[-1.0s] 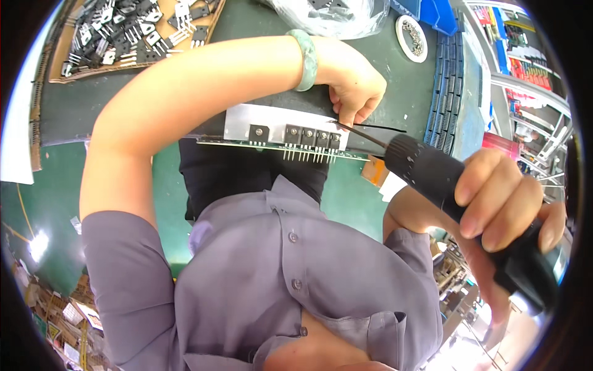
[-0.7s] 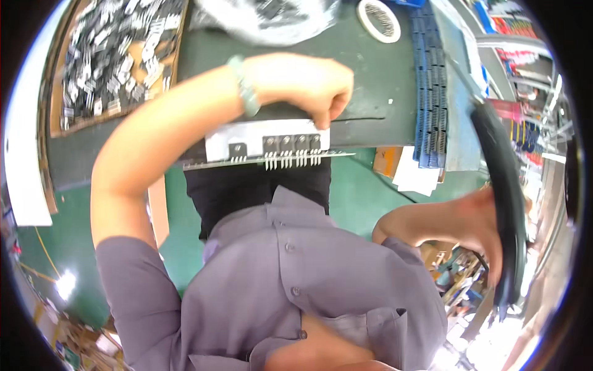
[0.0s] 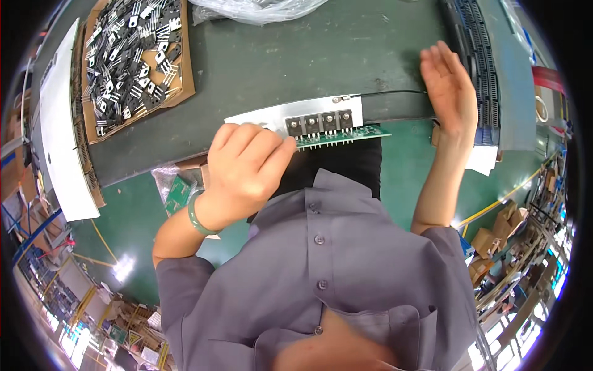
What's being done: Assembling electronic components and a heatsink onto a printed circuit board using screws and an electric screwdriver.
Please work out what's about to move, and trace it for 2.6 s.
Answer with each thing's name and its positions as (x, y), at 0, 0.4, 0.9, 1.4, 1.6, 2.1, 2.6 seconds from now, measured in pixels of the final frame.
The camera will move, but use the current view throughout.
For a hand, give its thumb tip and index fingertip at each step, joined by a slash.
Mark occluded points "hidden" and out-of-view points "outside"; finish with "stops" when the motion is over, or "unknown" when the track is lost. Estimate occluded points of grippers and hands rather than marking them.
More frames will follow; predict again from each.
aluminum heatsink with transistors and wire: (295, 117) (286, 152) (269, 181) (213, 153) (116, 89) (59, 61) (60, 57)
green printed circuit board: (306, 143) (293, 181) (286, 184) (278, 188) (223, 183) (163, 249) (122, 248)
left hand: (278, 157)/(285, 142) (272, 200)/(277, 184) (268, 231)/(266, 212) (265, 218)/(263, 211) (217, 220)/(211, 219) (170, 277)/(163, 280) (130, 312)/(119, 315)
right hand: (455, 58)/(435, 45) (354, 119)/(344, 120) (337, 142)/(322, 140) (283, 99)/(272, 101) (155, 26)/(164, 33) (70, 40)/(71, 41) (72, 31)/(74, 27)

